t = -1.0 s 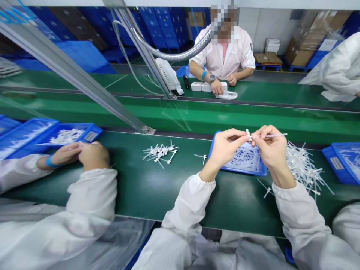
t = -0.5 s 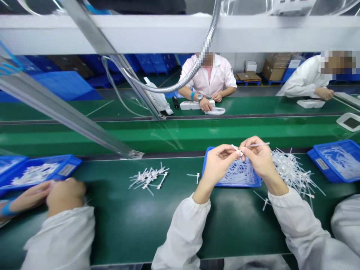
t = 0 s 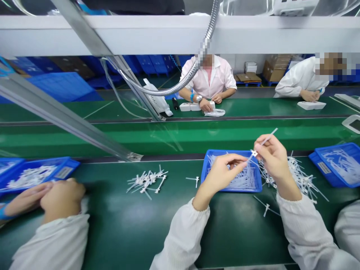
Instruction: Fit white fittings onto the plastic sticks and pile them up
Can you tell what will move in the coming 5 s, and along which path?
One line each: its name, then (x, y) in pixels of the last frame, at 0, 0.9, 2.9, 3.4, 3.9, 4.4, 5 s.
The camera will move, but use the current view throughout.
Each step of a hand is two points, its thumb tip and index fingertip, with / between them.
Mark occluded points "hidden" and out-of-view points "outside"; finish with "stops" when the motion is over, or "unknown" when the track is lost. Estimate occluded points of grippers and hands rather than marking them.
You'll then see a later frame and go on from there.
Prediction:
white fitting with short tubes: (196, 180) (196, 180) (236, 153) (240, 152) stops
left hand: (247, 162)/(247, 159) (188, 149)/(190, 147) (244, 154)/(247, 151) (244, 155)/(246, 154) (243, 153)/(244, 151) (242, 153)/(240, 151) (242, 154)/(241, 152)

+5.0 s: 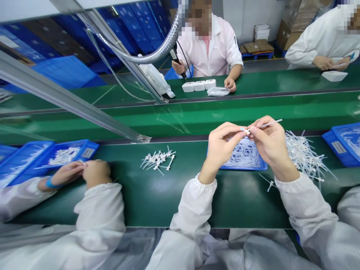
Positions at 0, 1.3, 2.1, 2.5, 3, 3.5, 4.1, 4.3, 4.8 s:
translucent plastic stick: (267, 124) (271, 134) hidden hidden hidden hidden hidden hidden hidden
white fitting with short tubes: hidden hidden hidden (183, 156) (203, 140) (229, 131) (242, 138) (241, 136) (244, 134)
translucent plastic stick: hidden hidden hidden hidden hidden hidden (240, 129) (262, 121) (268, 127)
left hand: (248, 133)/(247, 131) (251, 140)/(248, 138) (185, 150)/(186, 148) (184, 159)/(185, 154) (200, 142)/(198, 139) (227, 131)/(224, 126) (244, 138)/(244, 137) stops
right hand: (248, 128)/(257, 128) (248, 139)/(263, 142) (302, 114)/(312, 98) (243, 152)/(239, 149) (242, 151)/(241, 152) (245, 151)/(245, 150) (247, 139)/(248, 134) (254, 132)/(256, 130) (248, 136)/(255, 131)

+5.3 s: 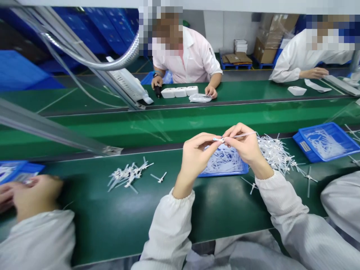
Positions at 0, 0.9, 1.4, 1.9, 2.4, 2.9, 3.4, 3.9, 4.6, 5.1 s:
white fitting with short tubes: (220, 140) (221, 142) (240, 136) hidden hidden hidden hidden hidden hidden hidden
translucent plastic stick: (241, 136) (242, 136) (254, 122) hidden hidden hidden hidden hidden hidden hidden
white fitting with short tubes: (161, 179) (161, 179) (161, 179) (162, 174) (162, 163) (207, 133) (214, 143) stops
left hand: (222, 141)/(221, 140) (225, 144)/(223, 143) (206, 140)/(206, 134) (168, 175)/(168, 170) (164, 163)/(165, 160) (211, 134)/(209, 133) (220, 143)/(217, 140) (222, 145)/(217, 143) (220, 143)/(218, 142) (219, 142)/(217, 139)
right hand: (222, 140)/(231, 138) (223, 144)/(234, 141) (240, 131)/(244, 120) (229, 146)/(232, 147) (228, 149)/(227, 150) (221, 139)/(229, 137) (216, 139)/(226, 136) stops

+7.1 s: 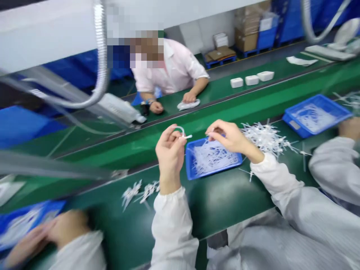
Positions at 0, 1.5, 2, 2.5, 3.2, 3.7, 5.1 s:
white fitting with short tubes: (183, 137) (201, 143) stops
translucent plastic stick: (210, 135) (218, 126) (218, 133) stops
left hand: (186, 137)/(176, 126) (203, 143)/(201, 142) (205, 143)/(204, 142) (205, 143)/(203, 142) (206, 143)/(204, 143) (206, 143)/(204, 143) (203, 142)/(203, 143)
right hand: (209, 135)/(210, 135) (209, 129)/(211, 131) (204, 139)/(209, 137) (203, 142)/(209, 139) (201, 141)/(212, 136) (200, 143)/(212, 138) (199, 140)/(212, 138)

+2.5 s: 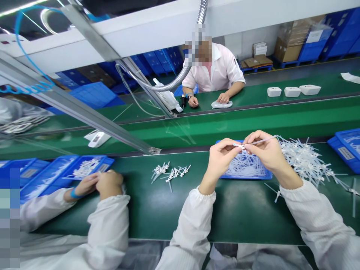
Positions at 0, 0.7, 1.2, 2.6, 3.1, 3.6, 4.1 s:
left hand: (244, 148)/(241, 146) (244, 148)/(242, 147) (244, 148)/(241, 146) (241, 145)/(239, 147) (241, 145)/(239, 146) (241, 145)/(240, 147) (242, 143)/(239, 155)

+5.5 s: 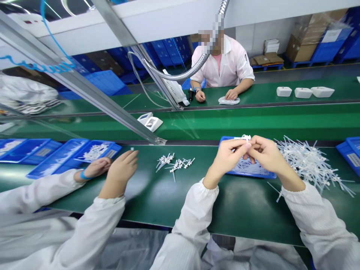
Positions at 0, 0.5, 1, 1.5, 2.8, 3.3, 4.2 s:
white fitting with short tubes: (246, 138) (237, 131) hidden hidden hidden hidden hidden
translucent plastic stick: hidden hidden hidden hidden (269, 134) (279, 133) (274, 134)
left hand: (252, 144)/(255, 150) (248, 141)/(251, 143) (245, 138)/(237, 140) (187, 153)/(187, 155) (251, 140)/(250, 138) (257, 143)/(255, 141) (257, 141)/(256, 140)
right hand: (241, 151)/(248, 152) (247, 147)/(251, 149) (290, 119)/(297, 125) unknown

